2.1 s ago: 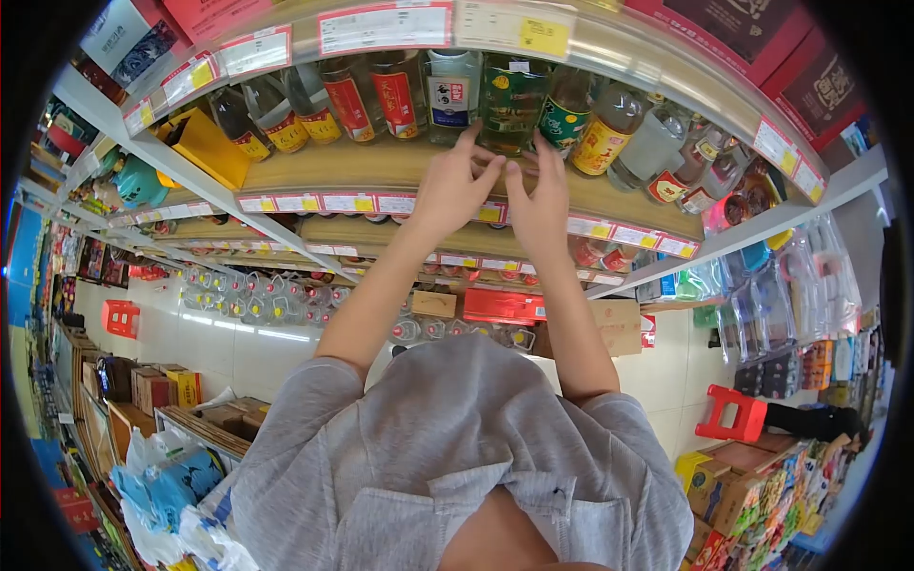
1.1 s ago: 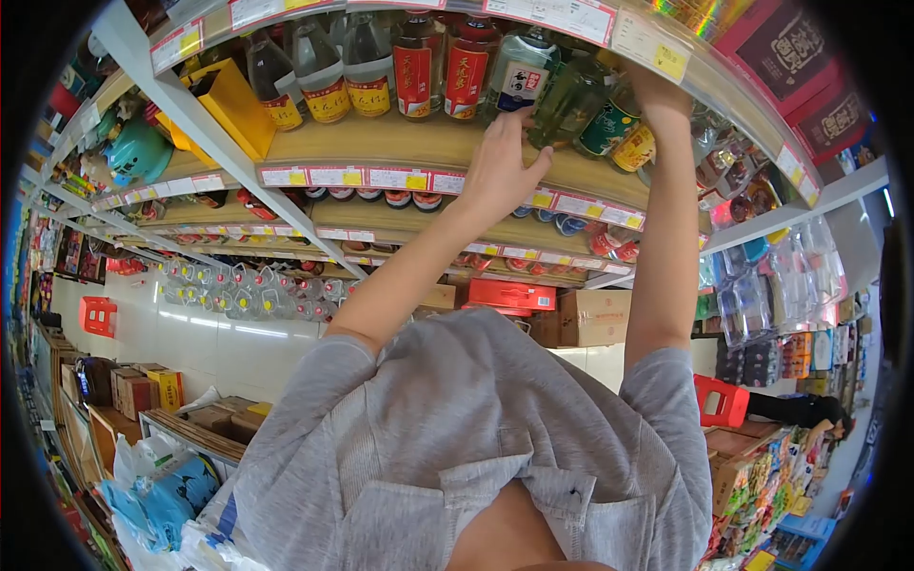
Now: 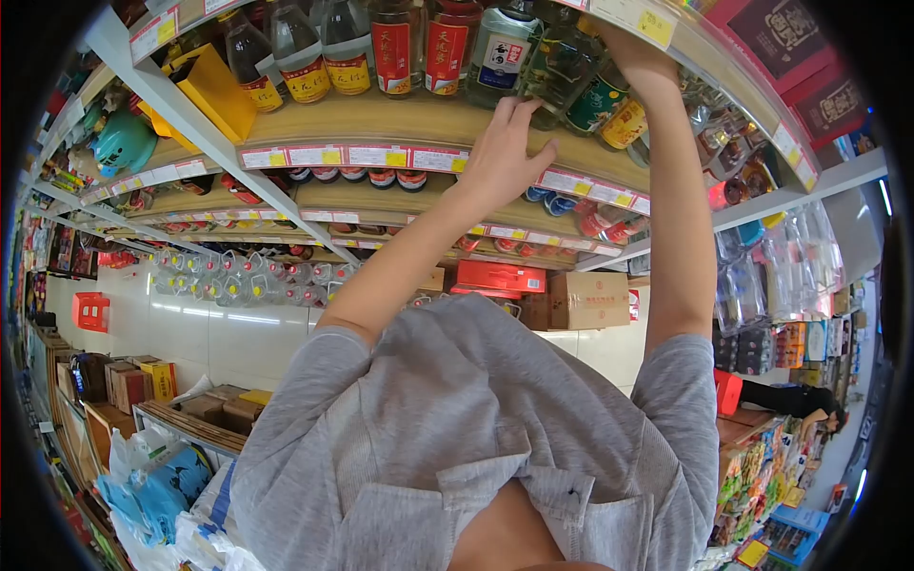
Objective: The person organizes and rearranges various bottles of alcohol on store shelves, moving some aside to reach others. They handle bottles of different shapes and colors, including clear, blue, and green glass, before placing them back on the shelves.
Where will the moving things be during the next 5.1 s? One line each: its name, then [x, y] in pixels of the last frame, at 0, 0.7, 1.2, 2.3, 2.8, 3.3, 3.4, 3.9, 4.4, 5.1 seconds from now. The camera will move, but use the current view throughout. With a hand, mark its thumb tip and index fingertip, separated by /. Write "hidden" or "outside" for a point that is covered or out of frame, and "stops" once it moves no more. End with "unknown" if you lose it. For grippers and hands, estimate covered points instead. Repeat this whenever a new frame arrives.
green glass liquor bottle: [558, 74] [563, 70] [536, 76] stops
left hand: [555, 145]/[537, 104] [550, 143]/[528, 97] [429, 115]/[413, 90] [447, 106]/[415, 73] [451, 111]/[421, 79] [443, 113]/[418, 79] [442, 113]/[416, 79] [447, 117]/[419, 79] [449, 114]/[422, 76] [426, 116]/[410, 85]
right hand: [594, 3]/outside outside [515, 43]/[527, 26] outside outside outside outside outside outside outside

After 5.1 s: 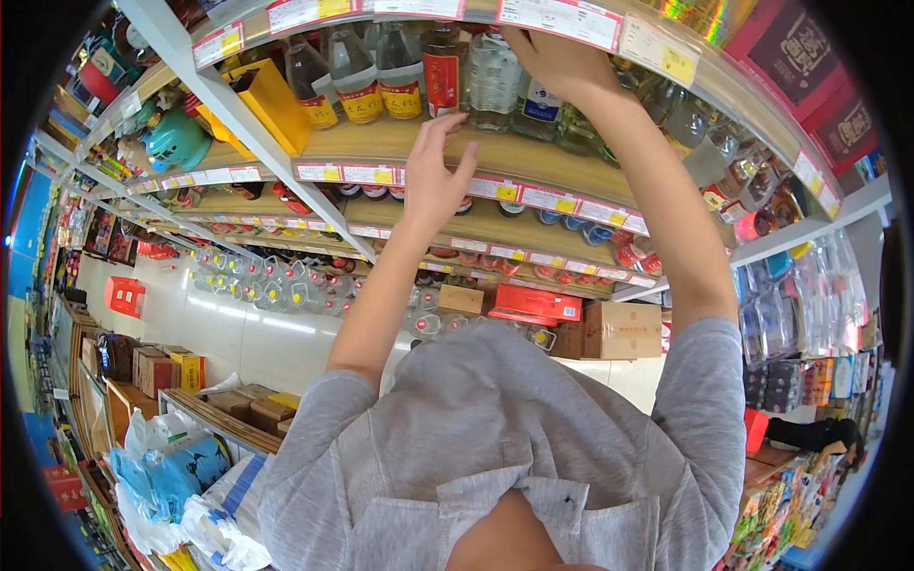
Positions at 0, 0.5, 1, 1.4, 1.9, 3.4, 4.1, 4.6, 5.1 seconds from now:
clear bottle with yellow label: [400, 76] [400, 76] [399, 71] [400, 77] [395, 79] [397, 72] [313, 85] hidden hidden
dark red bottle with gold label: hidden [214, 119] [214, 119] [214, 119] [214, 119] [214, 119] [214, 119] [216, 121] [251, 104]
left hand: [474, 145]/[460, 116] [359, 170]/[350, 156] [356, 153]/[347, 138] [379, 134]/[362, 110] [382, 136]/[366, 110] [388, 149]/[366, 113] [316, 319]/[310, 312] [229, 252]/[238, 245] [216, 269]/[223, 267]
right hand: [502, 17]/[509, 8] outside outside outside outside [389, 6]/outside [276, 228]/[270, 217] [191, 95]/[202, 70] [213, 87]/[252, 41]

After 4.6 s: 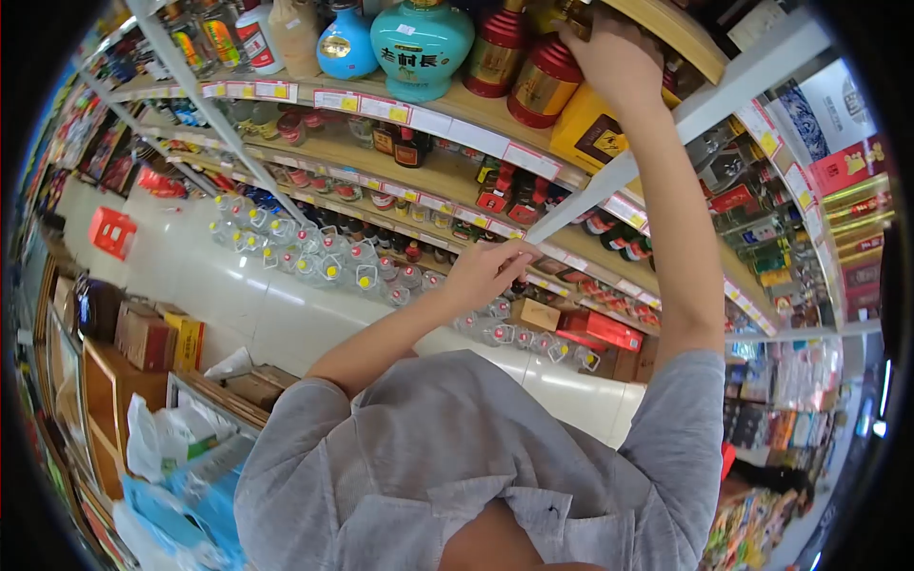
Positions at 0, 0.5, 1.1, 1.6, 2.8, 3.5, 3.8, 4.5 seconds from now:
left hand: [528, 262]/[534, 255] [467, 270]/[475, 270] [490, 139]/[480, 100] [507, 131]/[496, 89] [510, 149]/[510, 101] [493, 148]/[499, 100] [388, 102]/[372, 67] [410, 220]/[414, 187]
right hand: [569, 34]/[596, 22] [556, 37]/[596, 21] [541, 35]/[580, 15] [545, 36]/[589, 19] [561, 37]/[582, 9] [563, 28]/[583, 15] [553, 21]/[549, 6] [429, 215]/[410, 206]

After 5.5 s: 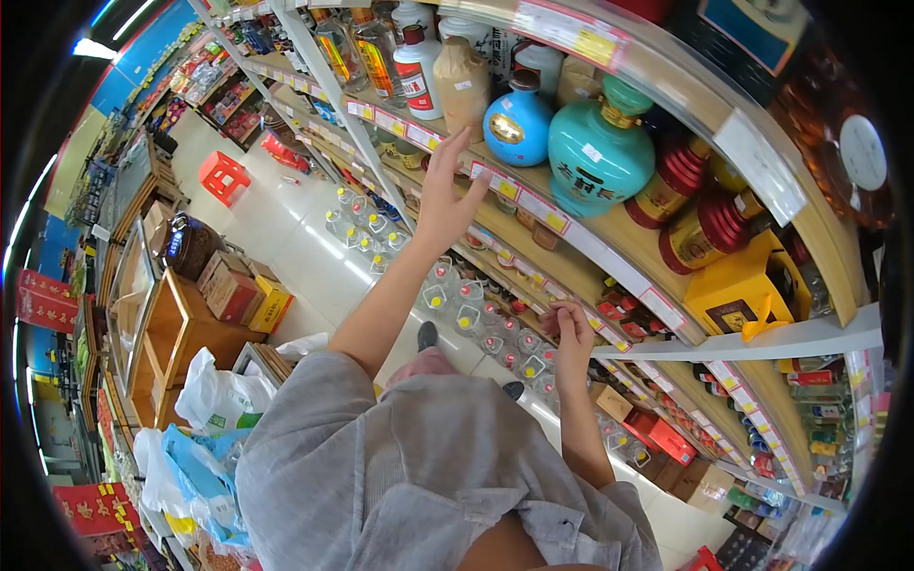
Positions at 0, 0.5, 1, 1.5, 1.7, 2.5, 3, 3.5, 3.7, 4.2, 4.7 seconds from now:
brown paper-wrapped bottle: [463, 87] [459, 92] [453, 89] [432, 90] stops
white bottle with red label: [418, 74] [418, 74] [418, 74] [421, 76] [428, 80] [430, 80] [434, 81] [441, 82] [419, 80] stops
flat clear bottle with shiny orange label: [377, 59] [377, 59] [377, 59] [377, 59] [377, 59] [377, 59] [377, 59] [377, 59] [377, 59] [379, 58] [397, 56]
left hand: [480, 170]/[459, 129] [435, 145]/[427, 107] [405, 152]/[409, 110] [370, 151]/[374, 126] [367, 151]/[372, 128] [388, 131]/[387, 95] [386, 133]/[386, 93] [389, 134]/[390, 93] [374, 128]/[375, 93] [365, 101]/[358, 76] [373, 97]/[366, 74]
right hand: [560, 306]/[547, 304] [433, 55]/[474, 45] [440, 50]/[487, 46] [401, 38]/[439, 28] [408, 38]/[450, 28] [408, 44]/[421, 31] [395, 42]/[434, 33] [393, 37]/[441, 30] [366, 32]/[408, 16] [350, 16]/outside [374, 17]/[405, 6]

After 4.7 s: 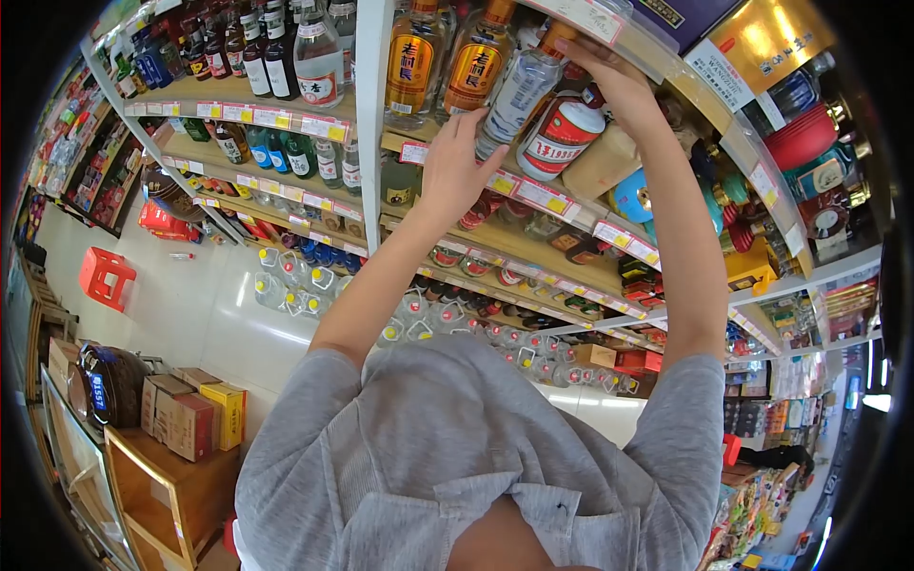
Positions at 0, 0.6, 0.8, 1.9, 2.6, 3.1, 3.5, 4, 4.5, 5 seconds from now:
clear bottle with white and red label: [318, 61] [318, 61] [318, 61] [318, 61] [318, 61] [318, 61] [318, 61] [339, 65] [346, 59] [323, 58]
left hand: [502, 149]/[482, 113] [503, 151]/[484, 116] [502, 149]/[485, 114] [504, 142]/[486, 109] [475, 340]/[476, 313] [400, 375]/[402, 366] [350, 349]/[354, 341] [241, 308]/[249, 304] [228, 285]/[236, 283] [244, 276]/[253, 272]
right hand: [558, 49]/[560, 39] [552, 47]/[564, 41] [568, 38]/[563, 39] [553, 42]/[562, 32] [518, 337]/[482, 325] [399, 379]/[393, 365] [327, 280]/[344, 261] [301, 4]/outside outside [288, 6]/[338, 3]

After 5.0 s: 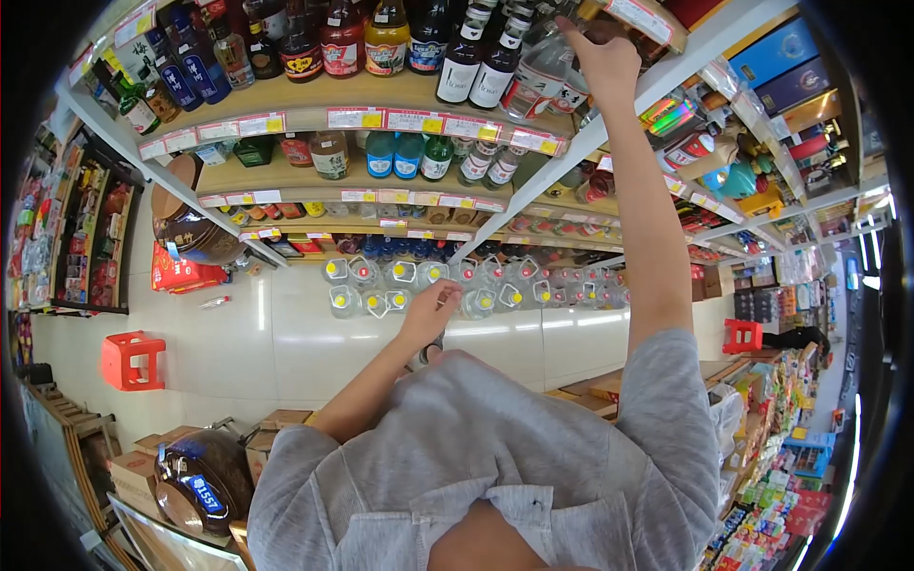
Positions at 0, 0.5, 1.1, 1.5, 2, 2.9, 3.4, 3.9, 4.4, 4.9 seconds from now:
left hand: [456, 296]/[458, 289] [498, 227]/[495, 213] [551, 156]/[542, 113] [548, 156]/[536, 112] [534, 153]/[528, 114] [544, 154]/[536, 105] [542, 152]/[537, 108] [485, 53]/[455, 23] [476, 37]/[449, 21] [461, 38]/[441, 29]
right hand: [559, 27]/[585, 35] [593, 25]/[593, 24] [594, 21]/[581, 10] [587, 23]/[578, 8] [589, 34]/[585, 17] [594, 34]/[585, 22] [599, 41]/[598, 31] [561, 137]/[552, 129] [518, 224]/[511, 221] [505, 238]/[497, 237]

